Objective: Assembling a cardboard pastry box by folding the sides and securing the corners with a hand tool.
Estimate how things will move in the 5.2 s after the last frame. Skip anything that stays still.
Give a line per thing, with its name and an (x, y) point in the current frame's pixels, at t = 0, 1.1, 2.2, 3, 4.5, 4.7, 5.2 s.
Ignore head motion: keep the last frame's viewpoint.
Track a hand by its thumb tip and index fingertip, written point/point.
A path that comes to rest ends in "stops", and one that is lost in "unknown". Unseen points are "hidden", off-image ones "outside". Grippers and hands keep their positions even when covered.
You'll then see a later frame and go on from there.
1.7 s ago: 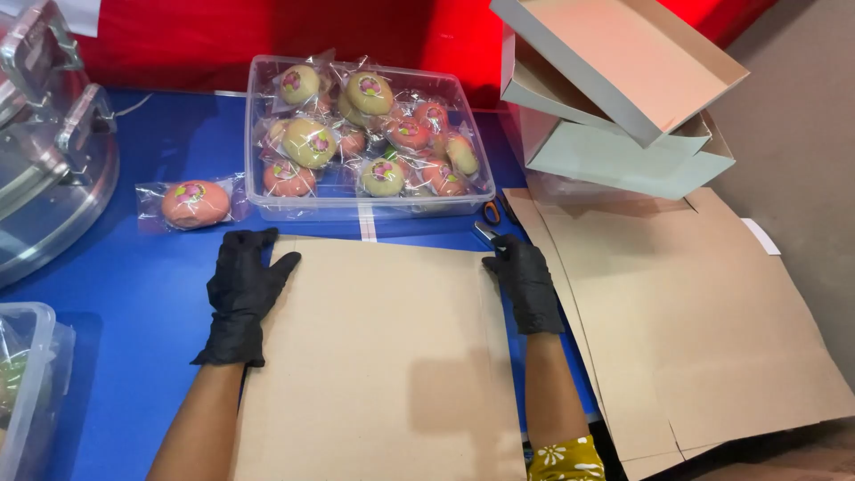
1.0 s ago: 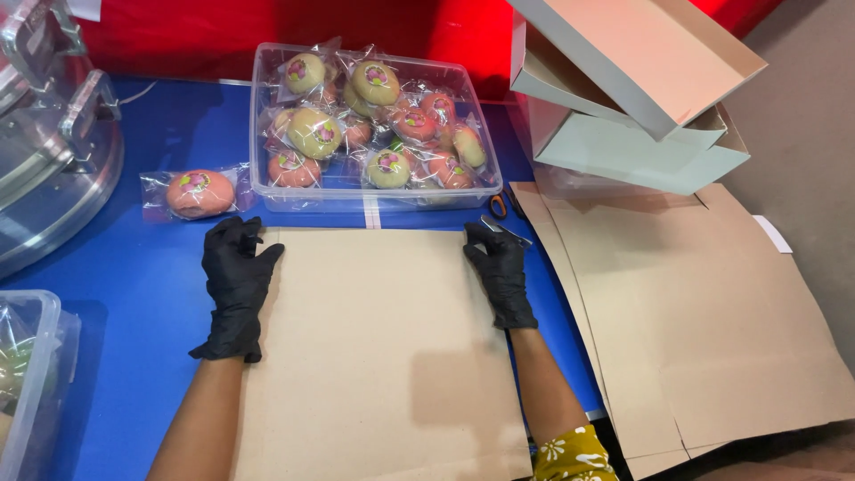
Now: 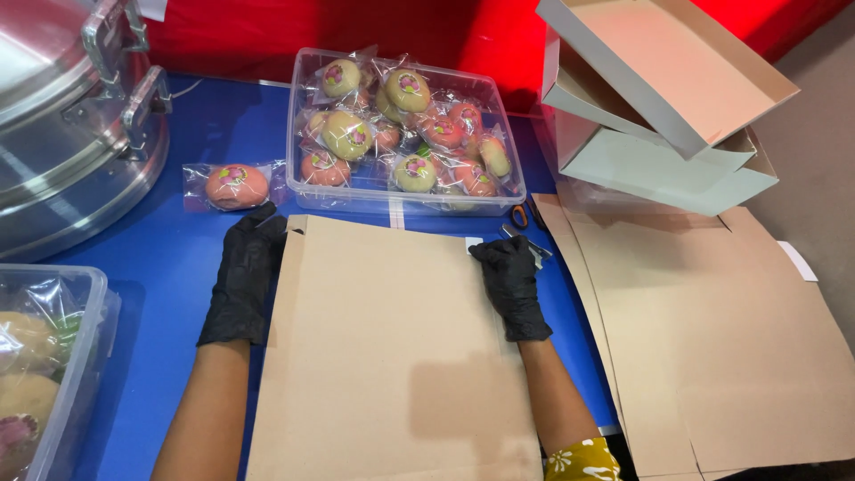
left hand: (289, 217)/(276, 205) (307, 229)/(299, 213) (306, 257)/(309, 242) (309, 253)/(302, 238) (324, 245)/(327, 221) (314, 240)/(312, 218) (275, 230)/(282, 222)
right hand: (480, 254)/(473, 250) (477, 257)/(469, 252) (468, 256)/(457, 231) (476, 274)/(482, 241) (451, 253)/(444, 241) (457, 242)/(451, 220) (451, 242)/(443, 220)

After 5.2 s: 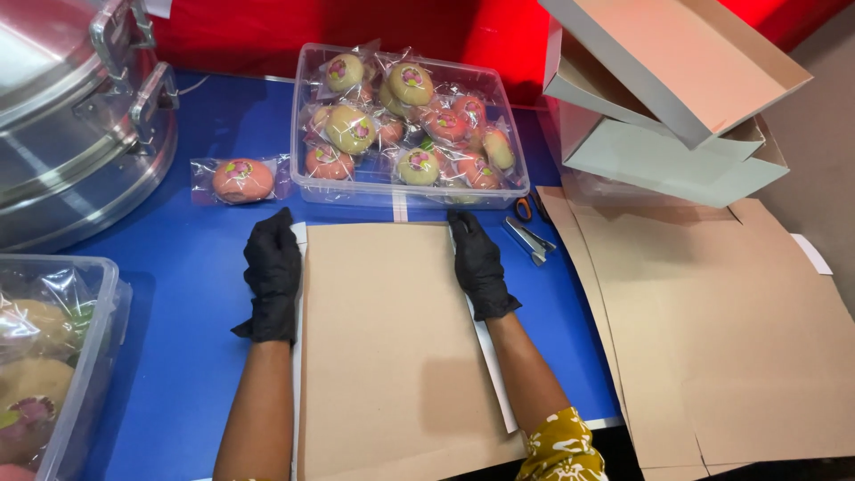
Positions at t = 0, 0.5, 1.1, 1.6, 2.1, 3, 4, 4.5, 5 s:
brown and white cardboard box blank: (390, 341) (394, 342) (398, 344) (392, 364) (390, 372) (397, 386) (398, 373) (408, 335) (409, 334)
left hand: (284, 227)/(291, 218) (307, 239)/(296, 219) (314, 248)/(313, 225) (312, 251)/(315, 243) (311, 266)/(317, 257) (347, 293)/(326, 275) (401, 323)/(376, 264) (411, 268)/(384, 221) (416, 276)/(404, 227)
right hand: (458, 238)/(449, 216) (466, 210)/(470, 204) (469, 238)/(466, 229) (463, 263)/(469, 248) (470, 268)/(466, 266) (472, 286)/(460, 265) (409, 306)/(435, 263) (420, 260)/(426, 233) (418, 266)/(419, 238)

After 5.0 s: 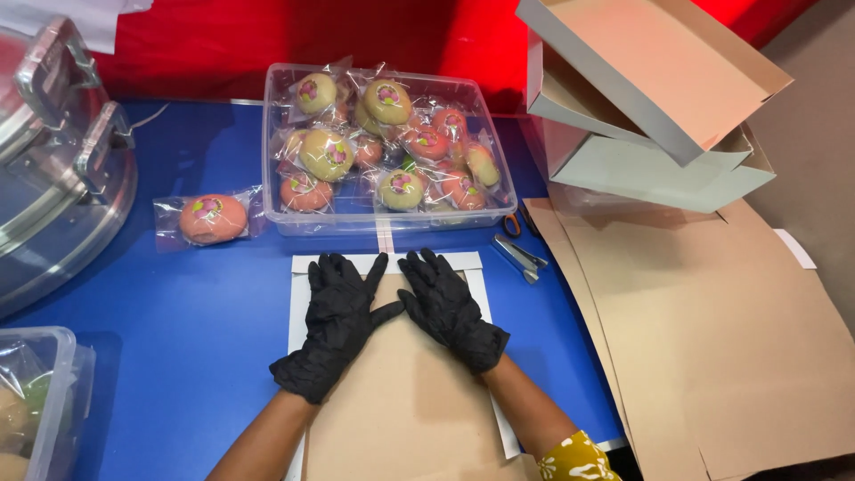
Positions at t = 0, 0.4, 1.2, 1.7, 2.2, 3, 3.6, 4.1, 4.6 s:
left hand: (400, 305)/(384, 253) (398, 300)/(367, 254) (330, 287)/(322, 263) (376, 297)/(355, 260) (376, 295)/(354, 259) (362, 290)/(349, 256) (348, 287)/(341, 256) (355, 289)/(341, 249) (332, 295)/(324, 256)
right hand: (402, 293)/(401, 263) (400, 303)/(407, 263) (400, 302)/(413, 256) (392, 315)/(393, 267) (389, 318)/(393, 267) (405, 309)/(426, 250) (417, 302)/(443, 254) (410, 302)/(443, 250) (397, 296)/(398, 252)

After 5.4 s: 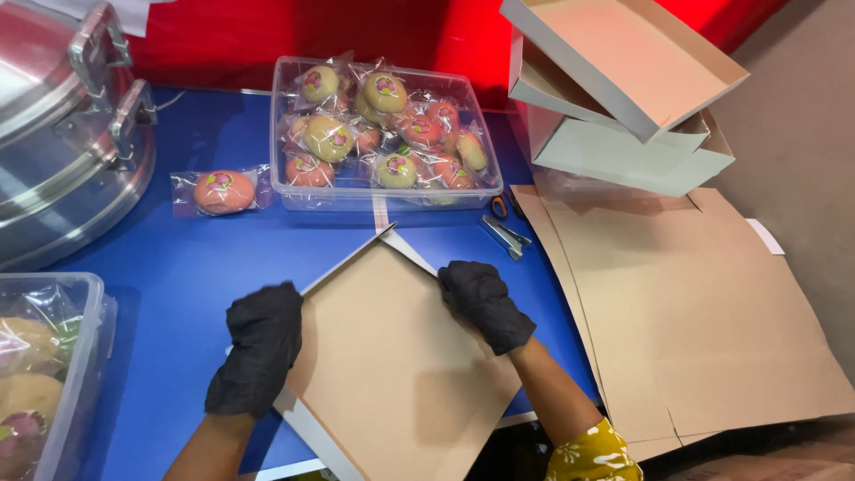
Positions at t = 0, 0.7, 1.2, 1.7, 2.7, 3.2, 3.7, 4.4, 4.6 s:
brown and white cardboard box blank: (390, 358) (358, 361) (357, 350) (380, 363) (370, 336) stops
left hand: (309, 294)/(280, 297) (304, 305)/(289, 303) (355, 262)/(350, 239) (297, 272)/(287, 271) (294, 240)/(285, 228) (457, 248)/(447, 267) (457, 251)/(450, 259) (454, 235)/(442, 249) (449, 236)/(438, 250)
right hand: (435, 294)/(442, 274) (362, 290)/(339, 261) (494, 343)/(492, 316) (455, 257)/(454, 237) (448, 265)/(461, 266) (451, 256)/(455, 254) (456, 248)/(456, 252) (456, 256)/(463, 261) (455, 258)/(460, 261)

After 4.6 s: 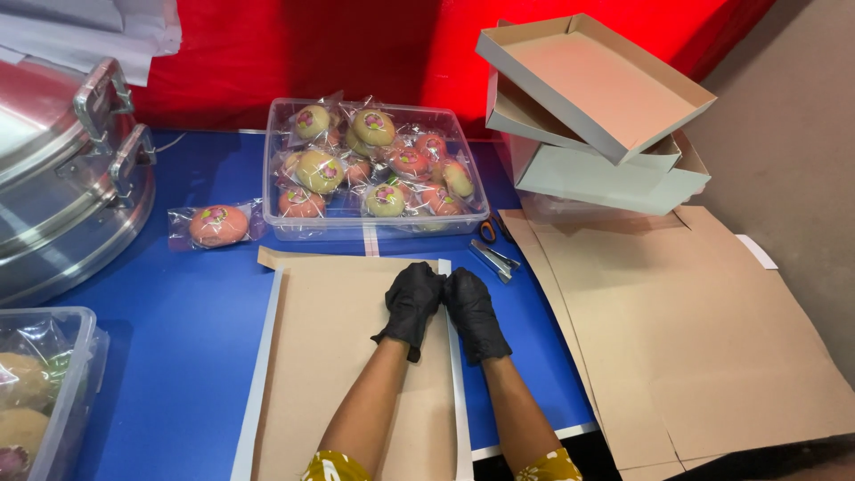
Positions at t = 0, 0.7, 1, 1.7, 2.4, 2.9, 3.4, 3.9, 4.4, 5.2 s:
brown and white cardboard box blank: (357, 367) (358, 364) (349, 363) (365, 365) (358, 359) (354, 363) (362, 362) (375, 365) (381, 374) (381, 364)
left hand: (435, 260)/(426, 274) (439, 279)/(438, 271) (269, 246)/(271, 233) (276, 283)/(280, 272) (267, 284)/(263, 276) (256, 281)/(218, 252) (275, 276)/(256, 256) (286, 285)/(272, 256) (292, 286)/(284, 260) (293, 275)/(282, 246)
right hand: (442, 282)/(449, 285) (486, 277)/(488, 269) (436, 282)/(434, 272) (440, 270)/(438, 264) (480, 264)/(483, 258) (501, 350)/(498, 327) (426, 267)/(425, 251) (433, 271)/(433, 250) (437, 271)/(439, 254) (442, 266)/(439, 250)

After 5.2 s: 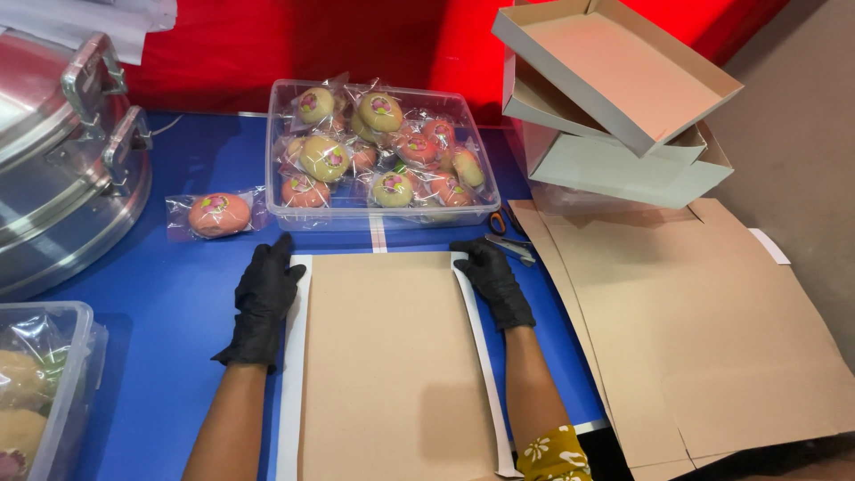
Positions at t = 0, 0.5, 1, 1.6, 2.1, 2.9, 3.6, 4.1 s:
brown and white cardboard box blank: (389, 359) (394, 358) (388, 363) (390, 374) (389, 384) (391, 396) stops
left hand: (298, 268)/(287, 237) (327, 284)/(301, 260) (325, 278)/(301, 258) (304, 277)/(300, 276) (296, 297)/(293, 297) (383, 350)/(354, 286) (401, 334)/(384, 287) (398, 332)/(387, 290)
right hand: (451, 260)/(449, 243) (454, 257)/(451, 244) (453, 278)/(454, 247) (458, 272)/(455, 265) (466, 289)/(455, 282) (413, 320)/(419, 274) (393, 322)/(392, 282) (396, 328)/(395, 285)

